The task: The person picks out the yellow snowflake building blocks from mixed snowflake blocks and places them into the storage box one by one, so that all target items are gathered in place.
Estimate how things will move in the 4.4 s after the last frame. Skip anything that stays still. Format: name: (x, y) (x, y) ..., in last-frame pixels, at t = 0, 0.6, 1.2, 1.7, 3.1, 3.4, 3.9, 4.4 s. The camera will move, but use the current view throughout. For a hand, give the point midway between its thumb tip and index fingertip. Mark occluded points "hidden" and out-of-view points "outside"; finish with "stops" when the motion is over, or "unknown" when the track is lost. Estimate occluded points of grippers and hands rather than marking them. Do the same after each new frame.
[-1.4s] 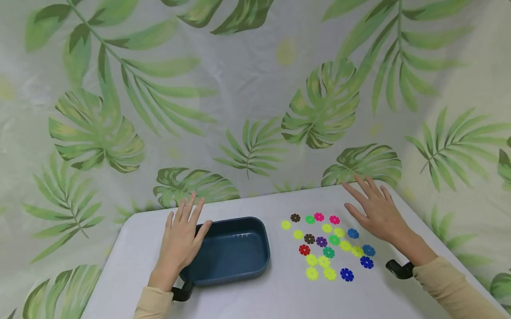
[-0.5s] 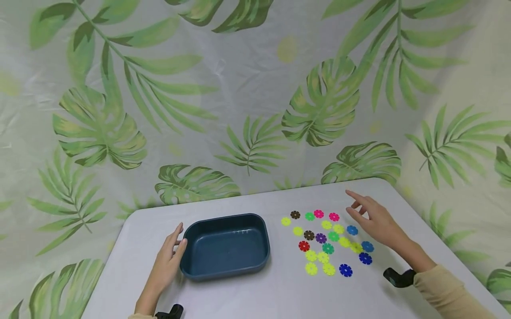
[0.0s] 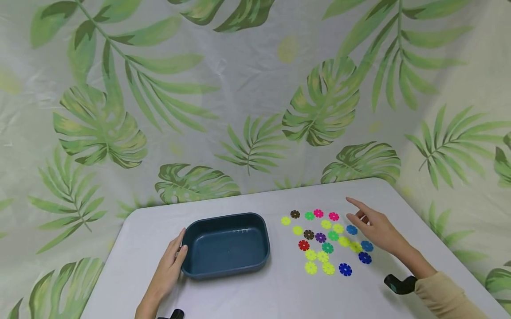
yellow snowflake block: (339, 229) (339, 229) (339, 229) (339, 229) (339, 228) (338, 226) (326, 216) (301, 208)
right hand: (349, 207) (351, 216) (350, 226) (346, 227) (342, 229) (342, 226) (330, 216) (305, 208)

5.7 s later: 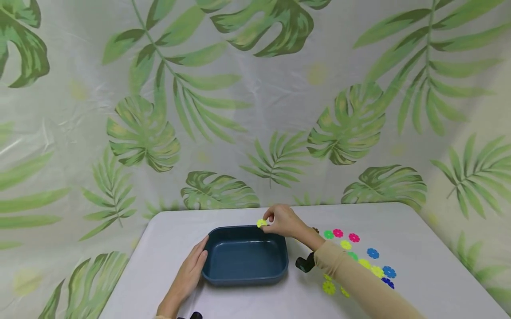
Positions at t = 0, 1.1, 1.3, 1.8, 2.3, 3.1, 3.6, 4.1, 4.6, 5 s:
yellow snowflake block: (262, 223) (230, 236) (226, 238) (223, 241) (222, 245) stops
right hand: (266, 224) (235, 236) (231, 237) (227, 241) (227, 245) (224, 248) (224, 248) (224, 247) (236, 228) (283, 213)

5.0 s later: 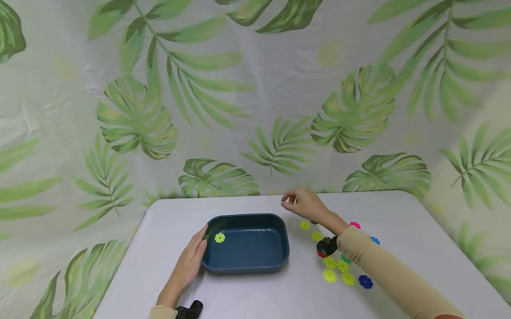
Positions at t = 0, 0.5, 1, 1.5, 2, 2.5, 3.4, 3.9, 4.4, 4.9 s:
yellow snowflake block: (347, 234) (347, 234) (347, 234) (347, 234) (347, 234) (347, 234) (348, 232) (339, 219) (310, 208) (284, 204)
right hand: (284, 204) (336, 209) (353, 222) (353, 233) (351, 234) (349, 234) (351, 234) (342, 220) (313, 209) (288, 205)

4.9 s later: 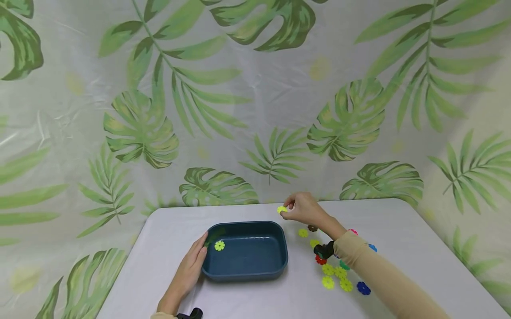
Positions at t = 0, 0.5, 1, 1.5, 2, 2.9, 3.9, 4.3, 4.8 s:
yellow snowflake block: (283, 210) (262, 215) (245, 224) (236, 231) (230, 237) (228, 243) stops
right hand: (286, 211) (267, 215) (249, 223) (240, 230) (234, 238) (233, 244) (233, 245) (233, 244) (242, 225)

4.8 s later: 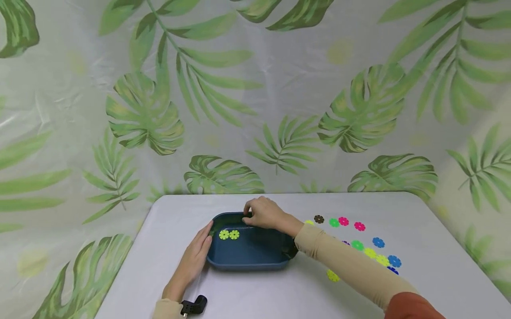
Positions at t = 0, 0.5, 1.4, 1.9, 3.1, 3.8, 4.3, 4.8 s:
yellow snowflake block: (370, 253) (370, 253) (370, 253) (370, 253) (369, 251) (355, 230) (323, 213) (299, 210)
right hand: (248, 217) (305, 202) (378, 243) (374, 254) (373, 253) (360, 231) (328, 217) (305, 212)

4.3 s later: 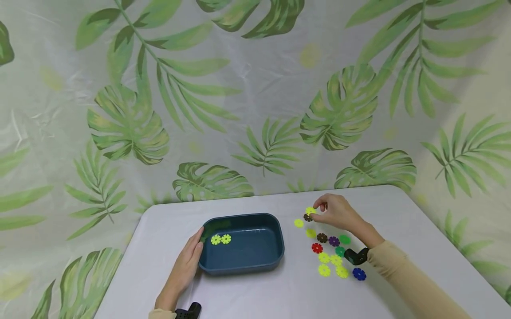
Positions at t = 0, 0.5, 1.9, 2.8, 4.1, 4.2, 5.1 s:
yellow snowflake block: (311, 211) (287, 210) (241, 224) (233, 232) (234, 238) stops
right hand: (315, 214) (293, 211) (245, 225) (239, 233) (240, 238) (240, 238) (247, 213)

